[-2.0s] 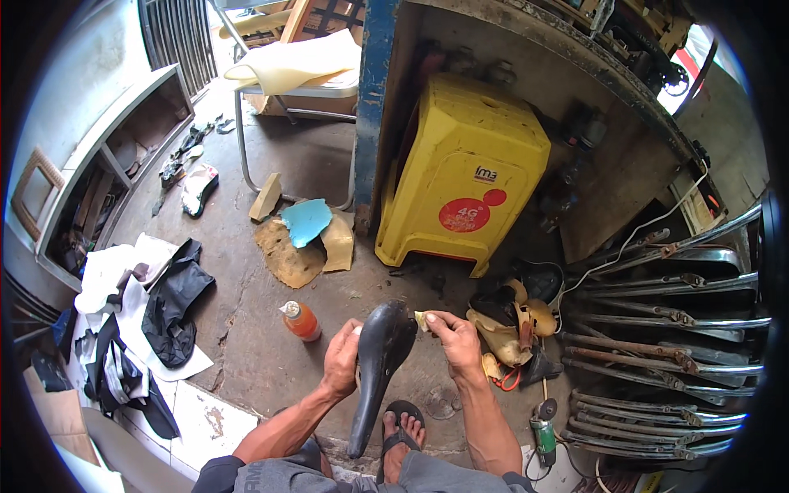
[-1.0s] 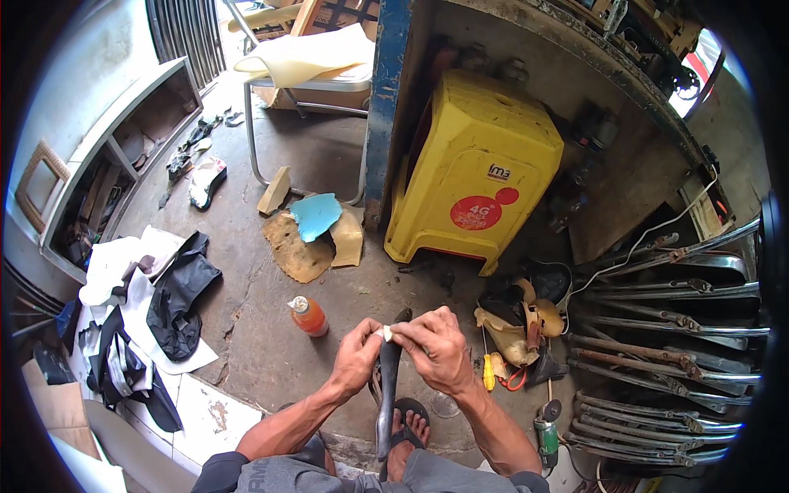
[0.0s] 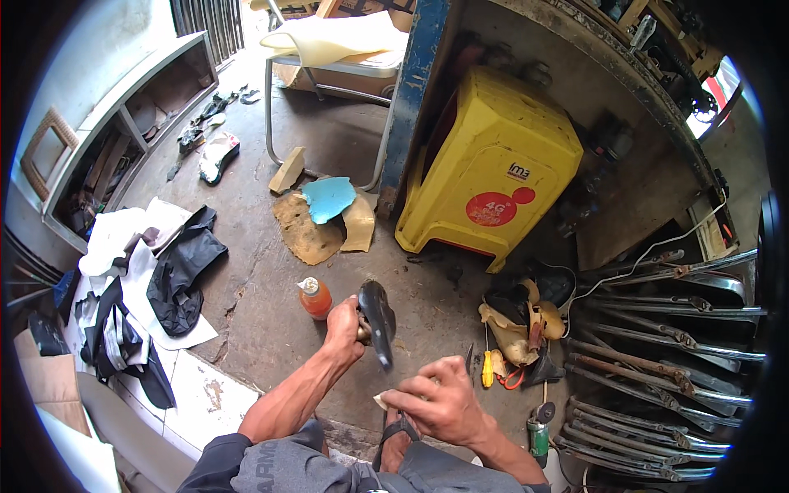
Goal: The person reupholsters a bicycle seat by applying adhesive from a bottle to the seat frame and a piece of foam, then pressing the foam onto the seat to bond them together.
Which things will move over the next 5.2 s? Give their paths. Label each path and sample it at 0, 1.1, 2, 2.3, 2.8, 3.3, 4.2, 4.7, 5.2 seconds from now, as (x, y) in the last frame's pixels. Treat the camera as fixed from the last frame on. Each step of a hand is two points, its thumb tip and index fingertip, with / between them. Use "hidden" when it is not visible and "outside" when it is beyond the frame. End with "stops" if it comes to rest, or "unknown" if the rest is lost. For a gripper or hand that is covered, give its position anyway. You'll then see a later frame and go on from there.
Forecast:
black bicycle saddle: (377, 320) (394, 327) (390, 309) (394, 310) (392, 292) (402, 302) stops
small foam glue applicator: (381, 401) (433, 293) (382, 359) (459, 368) (473, 380) (473, 373) (510, 367) (537, 331) (533, 365)
large worn tan foam pad: (534, 312) (534, 312) (534, 312) (534, 312) (534, 312) (534, 312) (534, 312) (528, 299) (516, 317)
left hand: (355, 294)/(366, 300) (387, 308)/(402, 300) (375, 293)/(390, 292) (373, 298)/(387, 292) (377, 280)/(385, 278) (335, 325)/(349, 327) (351, 347)/(359, 349) (352, 313)/(360, 323) (366, 323)/(361, 320)
right hand: (408, 405)/(390, 394) (439, 300)/(438, 294) (397, 358)/(395, 347) (460, 364)/(462, 360) (476, 380)/(478, 376) (481, 372)/(478, 367) (516, 357)/(513, 359) (536, 318)/(539, 316) (532, 339)/(530, 338)

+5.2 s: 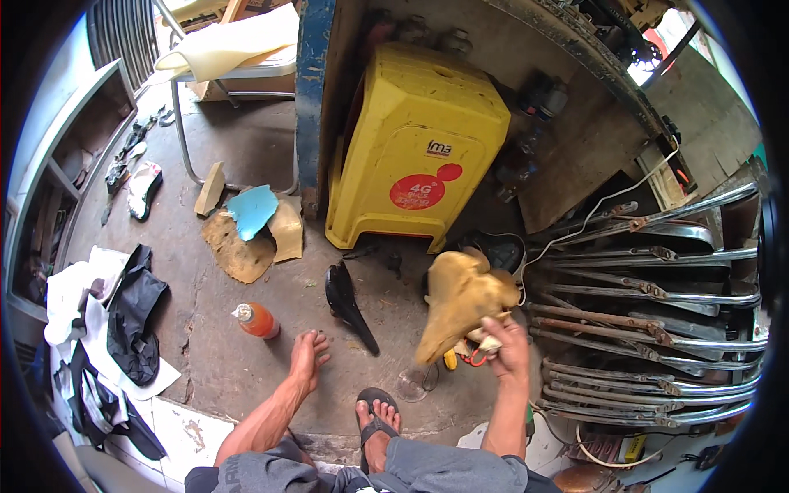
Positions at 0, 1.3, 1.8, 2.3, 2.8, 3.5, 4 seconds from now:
small foam glue applicator: (489, 345) (469, 371) (437, 385) (405, 397) (374, 408) (365, 367) (349, 349)
bottle of orange adhesive: (258, 320) (258, 320) (258, 320) (258, 320) (258, 320) (272, 340) (298, 365)
large worn tan foam pad: (459, 302) (469, 389) stops
narrow tan foam strip: hidden (471, 333) (348, 381) (325, 382) (289, 379) (258, 379) (258, 379)
rounded orange-tan foam pad: (501, 290) (501, 290) (501, 290) (508, 292) (335, 374) stops
left hand: (312, 332)/(309, 328) (337, 377)/(344, 378) (360, 393)/(360, 380) (335, 386)/(336, 379) (298, 387)/(291, 379) (284, 347)/(269, 331) (299, 373)/(288, 362)
right hand: (482, 319)/(480, 317) (474, 344)/(467, 345) (387, 380)/(387, 374) (509, 307)/(510, 309) (368, 382)/(366, 394) (368, 370)/(366, 358) (354, 348)/(353, 340)

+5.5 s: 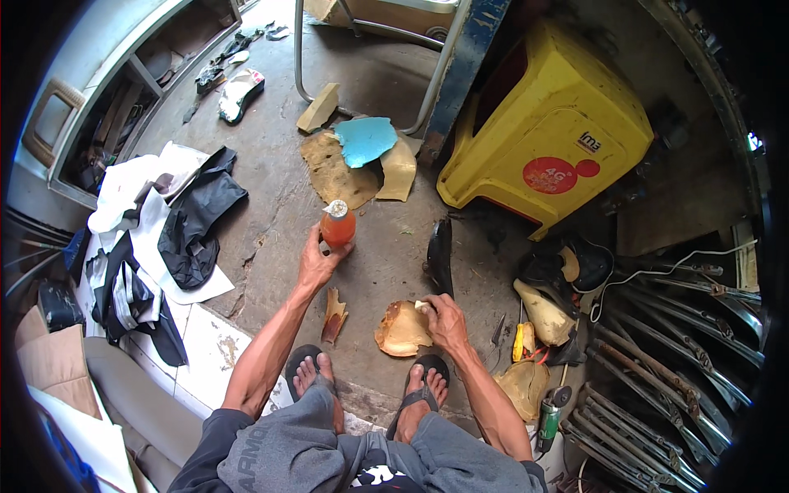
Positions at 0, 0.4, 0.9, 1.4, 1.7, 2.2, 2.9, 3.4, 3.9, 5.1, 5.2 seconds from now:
small foam glue applicator: (420, 304) (431, 301) (424, 304) hidden hidden hidden (409, 306) hidden hidden (416, 254) (413, 257)
bottle of orange adhesive: (337, 229) (338, 229) (338, 229) (338, 229) (338, 229) (338, 229) (338, 229) (338, 229) (338, 229) (365, 272) (365, 274)
rounded orange-tan foam pad: (403, 328) (407, 328) (402, 319) (392, 322) (391, 325) (391, 324) (382, 305) (388, 303) (393, 303) (379, 307) (379, 307)
left hand: (350, 247)/(328, 220) (394, 326)/(378, 308) (385, 304)/(372, 299) (383, 317)/(369, 315) (382, 318)/(369, 315) (382, 314)/(372, 308) (355, 277)/(332, 256) (377, 326)/(393, 303) (381, 331)/(394, 304) (371, 280)/(358, 265) (370, 281)/(359, 266)
right hand: (426, 309)/(425, 301) (439, 307)/(437, 298) (430, 308)/(429, 299) (411, 309)/(406, 299) (403, 313)/(398, 305) (420, 346)/(416, 339) (412, 308)/(410, 304) (404, 291)/(398, 283) (429, 324)/(424, 318) (422, 260)/(425, 251) (420, 263)/(423, 254)

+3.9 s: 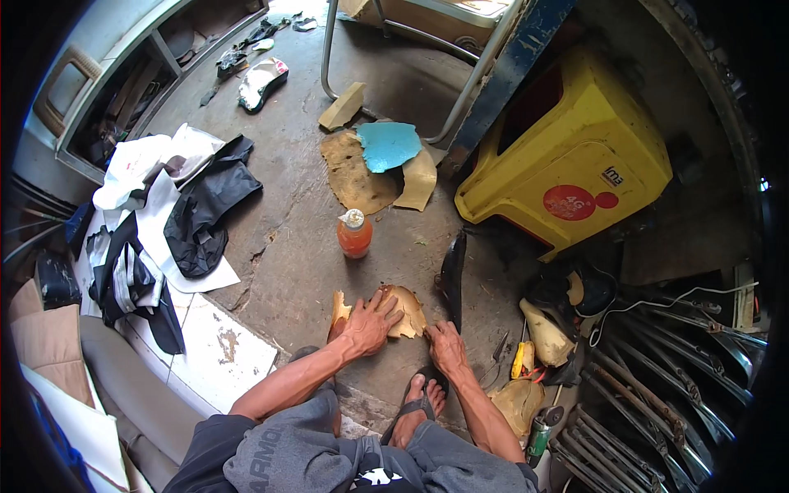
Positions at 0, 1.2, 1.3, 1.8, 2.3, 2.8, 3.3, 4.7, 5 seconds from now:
small foam glue applicator: hidden (433, 268) (430, 271) (405, 296) (396, 304) (387, 313) (377, 321) (414, 365) (414, 365)
bottle of orange adhesive: (355, 234) (378, 280) (378, 282) (372, 252) (386, 266) (389, 268) (387, 269) (334, 227) (341, 226)
rounded orange-tan foam pad: (399, 312) (387, 315) stops
left hand: (385, 337)/(400, 312) (382, 288)/(372, 273) (381, 289)/(373, 274) (387, 268)/(373, 242) (402, 279)/(389, 253) (400, 280)/(390, 255) (399, 281)/(388, 257) (353, 238)/(333, 221) (353, 243)/(327, 221)
right hand: (433, 335)/(429, 329) (438, 274)/(441, 265) (435, 277)/(438, 268) (409, 299)/(412, 292) (388, 298)/(390, 296) (385, 330)/(380, 322) (387, 328)/(386, 320) (427, 343)/(432, 340) (409, 325)/(418, 317)

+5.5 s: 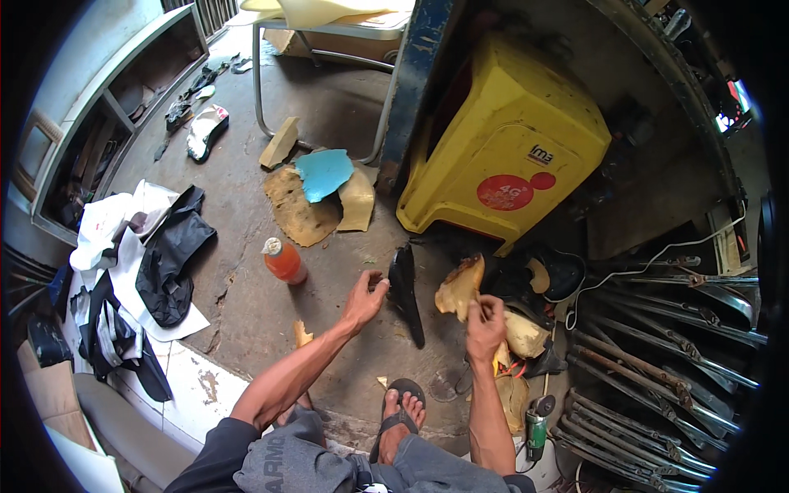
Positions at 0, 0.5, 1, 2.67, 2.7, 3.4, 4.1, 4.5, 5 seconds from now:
black bicycle saddle: (404, 291) (399, 283) (379, 312) (374, 311) stops
rounded orange-tan foam pad: (460, 287) (407, 280) (379, 293) (374, 292) (375, 292) (371, 291) (361, 287) (355, 289) (361, 294)
left hand: (384, 281)/(377, 274) (385, 275)/(384, 268) (362, 290)/(353, 275) (368, 274)/(353, 268) (368, 274)/(354, 268) (358, 299)/(351, 293) (343, 301)/(359, 304) (336, 310)/(341, 308) (383, 328)/(401, 287)
right hand: (472, 303)/(475, 302) (410, 306)/(422, 285) (394, 305)/(406, 294) (388, 275)/(398, 265) (388, 276)/(398, 266) (383, 297)/(393, 281) (354, 304)/(378, 278) (357, 311)/(377, 281) (393, 346)/(415, 319)

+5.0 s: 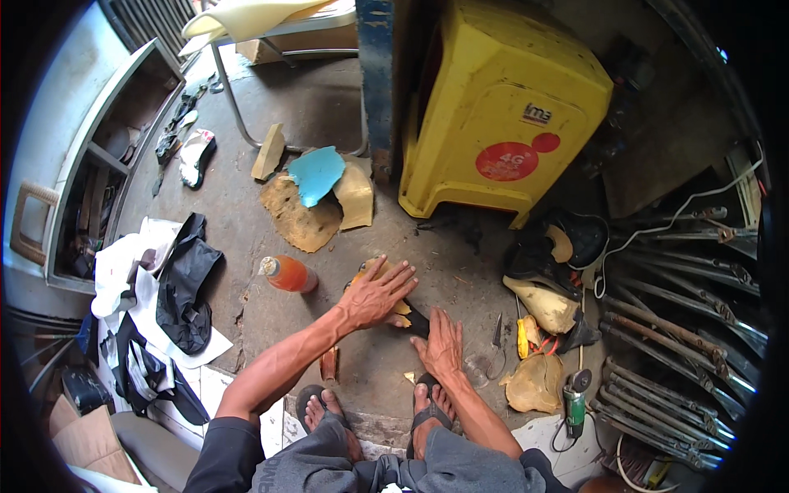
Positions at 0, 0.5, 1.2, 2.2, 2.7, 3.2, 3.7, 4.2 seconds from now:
black bicycle saddle: (394, 308) (391, 307) (396, 301) (373, 304) stops
small foam glue applicator: (409, 376) (409, 376) (409, 376) (409, 376) (400, 362) (401, 333) (393, 342) (370, 363)
bottle of orange adhesive: (288, 274) (288, 274) (288, 274) (288, 274) (289, 266) (344, 349) (344, 352) (264, 310)
rounded orange-tan foam pad: (375, 291) (371, 291) (370, 294) (353, 301) stops
left hand: (401, 323)/(414, 277) (386, 324)/(397, 284) (400, 320)/(390, 281) (313, 341)/(292, 331) (316, 271)/(297, 259) (350, 351)/(339, 337) (350, 353)/(338, 341) (282, 302)/(271, 297)
right hand: (416, 339)/(435, 308) (424, 335)/(434, 314) (434, 318)/(439, 293) (419, 373)/(426, 361) (399, 368)/(402, 357) (403, 342)/(405, 323) (398, 342)/(396, 328) (380, 363)/(375, 355)

